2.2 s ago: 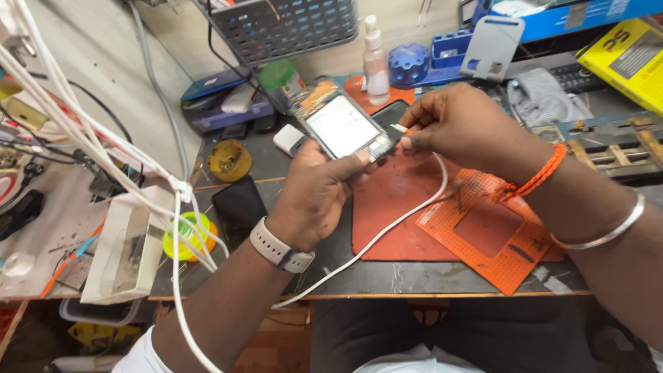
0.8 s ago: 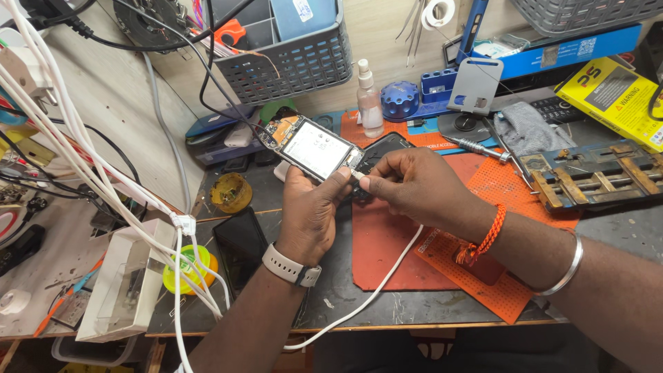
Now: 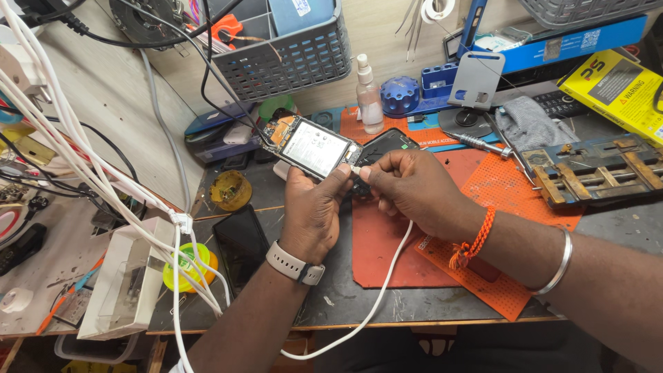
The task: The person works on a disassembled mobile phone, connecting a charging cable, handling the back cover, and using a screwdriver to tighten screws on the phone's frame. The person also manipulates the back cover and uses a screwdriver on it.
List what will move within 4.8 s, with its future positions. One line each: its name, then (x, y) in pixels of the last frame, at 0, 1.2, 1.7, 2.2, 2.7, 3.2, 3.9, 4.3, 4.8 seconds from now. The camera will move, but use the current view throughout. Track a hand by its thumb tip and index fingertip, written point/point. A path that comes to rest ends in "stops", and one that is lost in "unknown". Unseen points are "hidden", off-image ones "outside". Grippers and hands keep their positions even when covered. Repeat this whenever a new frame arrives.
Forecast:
opened phone with exposed white battery: (312, 148) (359, 152) (347, 141) (349, 144) (350, 145) (361, 147) (405, 192) (436, 200) (437, 216)
white charging cable with orange band: (390, 275) (392, 307) stops
left hand: (345, 166)/(331, 150) (375, 193)/(363, 158) (368, 184)/(354, 148) (366, 186)/(352, 146) (366, 187)/(354, 145) (366, 193)/(364, 149) (388, 238)/(412, 193) (416, 242)/(433, 204) (412, 260)/(403, 220)
right hand: (365, 171)/(371, 187) (388, 157)/(388, 162) (373, 146)/(374, 153) (369, 153)/(374, 154) (370, 153)/(378, 152) (383, 126)/(384, 142) (432, 62)/(429, 104) (441, 59)/(444, 99) (430, 83)/(445, 105)

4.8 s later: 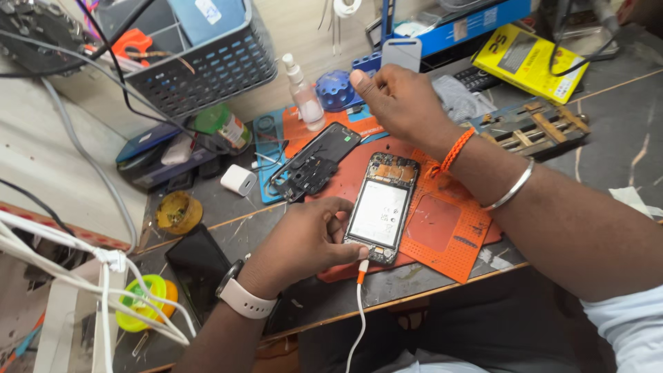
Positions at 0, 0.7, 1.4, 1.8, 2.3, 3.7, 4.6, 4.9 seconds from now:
black motherboard cover with camera window: (308, 179) (312, 174) (318, 125) (358, 142) (330, 163) (341, 149) (358, 147) (357, 144)
left hand: (363, 256)/(351, 217) (315, 201)/(304, 180) (318, 141)/(321, 142) (330, 155)/(327, 152) (328, 153)/(327, 141) (315, 137)/(321, 142) (344, 157)/(342, 147) (345, 156)/(342, 145)
right hand: (353, 79)/(374, 98) (335, 106)/(357, 105) (334, 119)/(329, 112) (370, 135)/(358, 129) (348, 162)/(328, 146) (347, 145)/(330, 135) (367, 149)/(364, 159) (364, 139)/(366, 155)

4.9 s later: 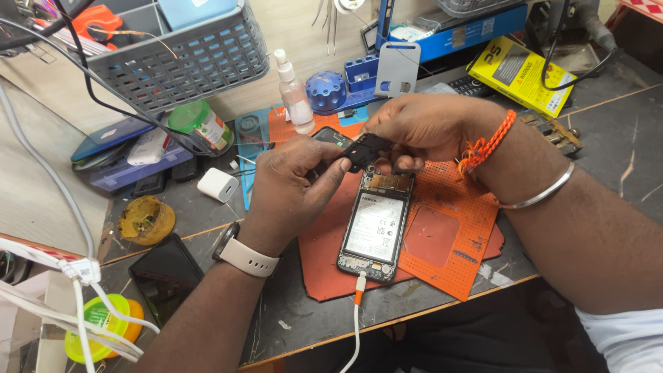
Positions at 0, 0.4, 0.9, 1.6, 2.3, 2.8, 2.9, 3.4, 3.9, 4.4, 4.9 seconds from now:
black motherboard cover with camera window: (366, 151) (390, 160) (387, 180) (386, 179) (388, 184) (388, 183) (388, 183) (388, 183) (384, 178) (386, 183) (391, 182)
left hand: (346, 164)/(343, 152) (349, 187)/(347, 161) (352, 198)/(354, 186) (355, 205)/(361, 190) (363, 206)/(365, 180) (362, 209)/(358, 184) (361, 209)/(357, 184) (373, 216)/(364, 179) (371, 213)/(363, 179) (370, 217)/(363, 183) (370, 219)/(367, 181)
right hand: (363, 146)/(365, 163) (395, 152)/(383, 146) (391, 169)/(389, 165) (389, 173)/(396, 165) (373, 171)/(377, 163) (371, 168)/(383, 158) (373, 168)/(388, 161) (374, 171)/(389, 161) (403, 181)/(406, 167) (408, 183)/(412, 172) (367, 170)/(385, 160)

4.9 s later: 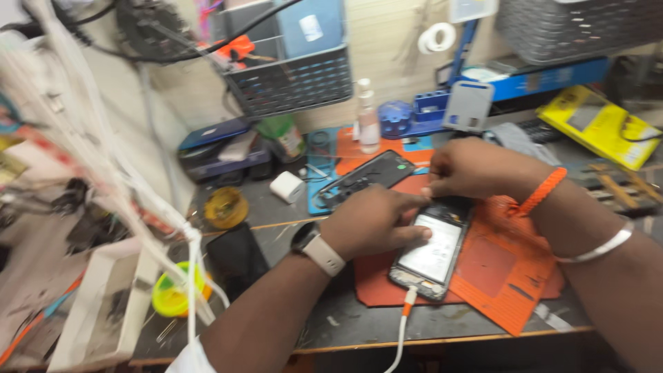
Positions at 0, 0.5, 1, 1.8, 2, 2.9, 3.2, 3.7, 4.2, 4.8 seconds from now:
small black plastic cover strip: hidden hidden (356, 180) hidden hidden (360, 167) (370, 158) (387, 163) (404, 205) (399, 228)
left hand: (427, 237)/(427, 203) (424, 235)/(419, 208) (426, 237)/(421, 210) (397, 188)/(388, 177) (350, 158)/(341, 156) (341, 168)/(339, 167) (353, 162)/(350, 163) (378, 168)/(377, 165) (392, 221)/(400, 204) (393, 235)/(399, 220)
right hand: (426, 194)/(444, 188) (428, 196)/(441, 191) (437, 198)/(439, 189) (461, 199)/(445, 183) (442, 160)/(439, 149) (420, 161)/(424, 152) (413, 162)/(418, 150) (402, 171)/(407, 166) (425, 161)/(424, 160) (409, 164)/(420, 160)

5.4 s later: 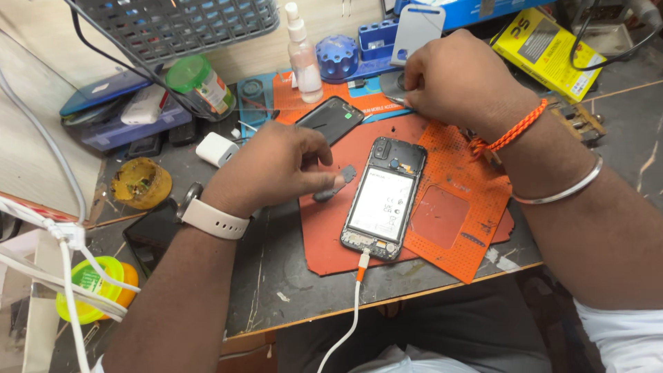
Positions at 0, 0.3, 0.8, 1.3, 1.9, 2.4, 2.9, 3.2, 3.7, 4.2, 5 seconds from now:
silver precision screwdriver: (400, 102) (404, 105) (460, 46) (496, 216) (454, 219) (435, 221) (449, 239) (464, 259) (464, 281) (455, 277) (450, 275)
left hand: (340, 182)/(323, 169) (358, 217)/(336, 200) (363, 237)/(340, 217) (386, 238)/(357, 218) (357, 216)/(354, 217) (374, 246)/(350, 227) (381, 255)/(352, 233) (363, 228)/(339, 209) (380, 250)/(352, 230) (377, 256)/(349, 233) (383, 259)/(354, 235)
right hand: (414, 98)/(413, 85) (422, 110)/(417, 98) (471, 79)/(475, 90) (488, 220)/(487, 216) (437, 212)/(421, 204) (449, 221)/(443, 209) unknown

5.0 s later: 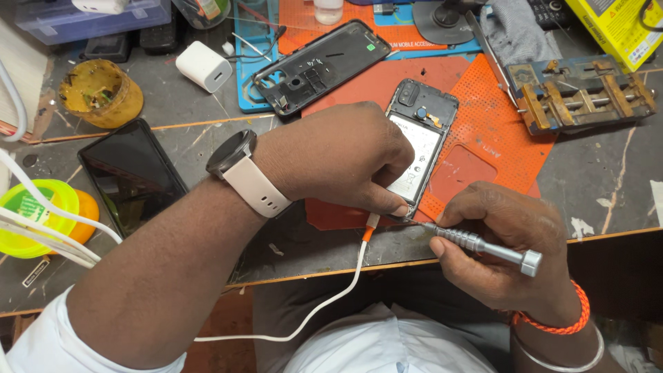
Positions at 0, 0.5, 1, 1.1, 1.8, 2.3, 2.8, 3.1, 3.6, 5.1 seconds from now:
left hand: (399, 216)/(368, 186) (399, 214)/(367, 183) (399, 219)/(365, 184) (396, 217)/(365, 184) (395, 211)/(367, 181) (393, 213)/(365, 182) (404, 199)/(376, 166) (384, 64)/(329, 75) (385, 178)/(389, 164) (389, 206)/(379, 185)
right hand: (436, 240)/(454, 226) (435, 240)/(451, 225) (433, 238)/(448, 224) (435, 238)/(451, 224) (431, 235)/(444, 222) (434, 233)/(448, 222) (434, 232)/(449, 219) (442, 228)/(455, 212) (432, 229)/(439, 207) (424, 227)/(427, 209)

